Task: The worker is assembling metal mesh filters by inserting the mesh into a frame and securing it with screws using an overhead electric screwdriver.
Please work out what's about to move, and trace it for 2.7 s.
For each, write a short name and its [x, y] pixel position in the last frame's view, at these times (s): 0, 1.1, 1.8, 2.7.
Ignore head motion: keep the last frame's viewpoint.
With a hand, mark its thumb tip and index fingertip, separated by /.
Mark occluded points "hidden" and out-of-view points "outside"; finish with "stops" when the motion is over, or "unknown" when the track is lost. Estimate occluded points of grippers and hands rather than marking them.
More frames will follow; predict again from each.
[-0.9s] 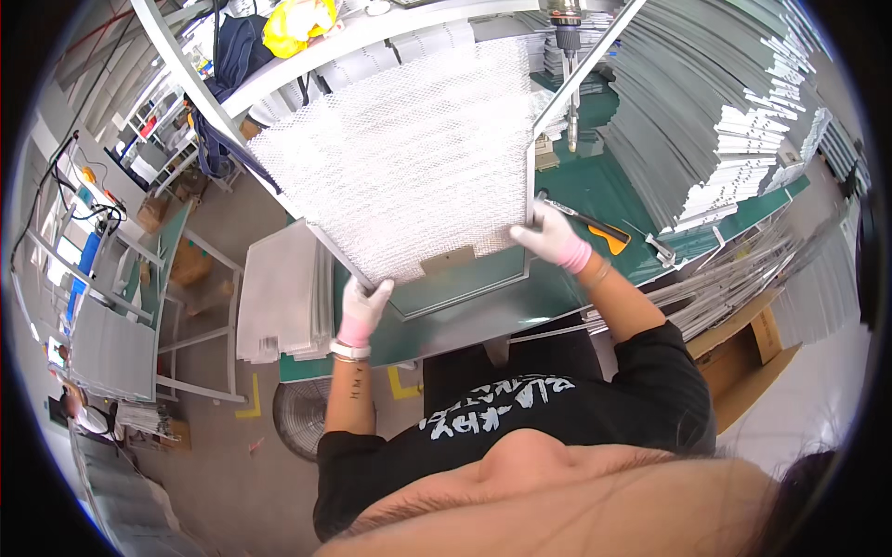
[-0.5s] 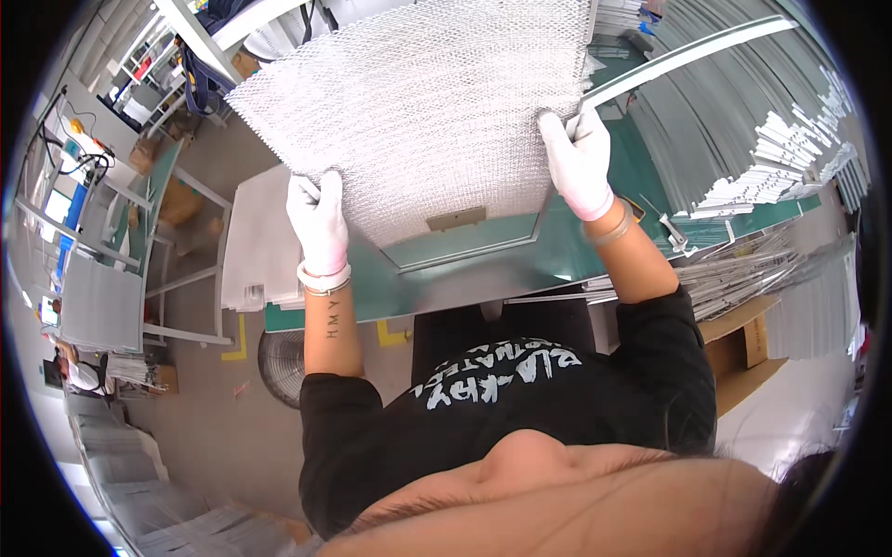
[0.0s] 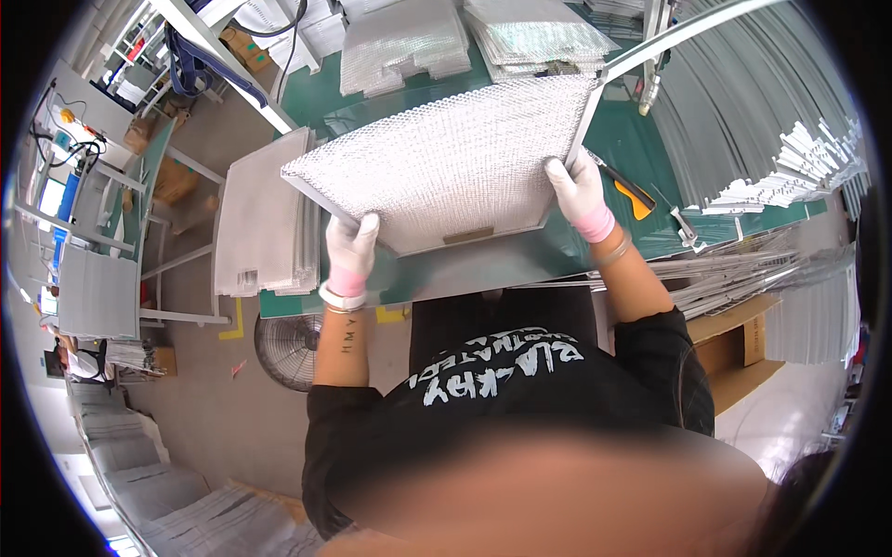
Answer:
silver metal mesh sheet: [449, 164] [498, 330] [500, 333] [448, 164]
bent aluminum filter frame: [571, 156] [584, 254] [583, 255] [554, 154]
left hand: [373, 217]/[362, 194] [410, 277]/[429, 259] [505, 250]/[518, 231] [332, 187]/[316, 175]
right hand: [551, 159]/[547, 135] [641, 350]/[623, 316] [657, 356]/[627, 305] [553, 106]/[554, 87]

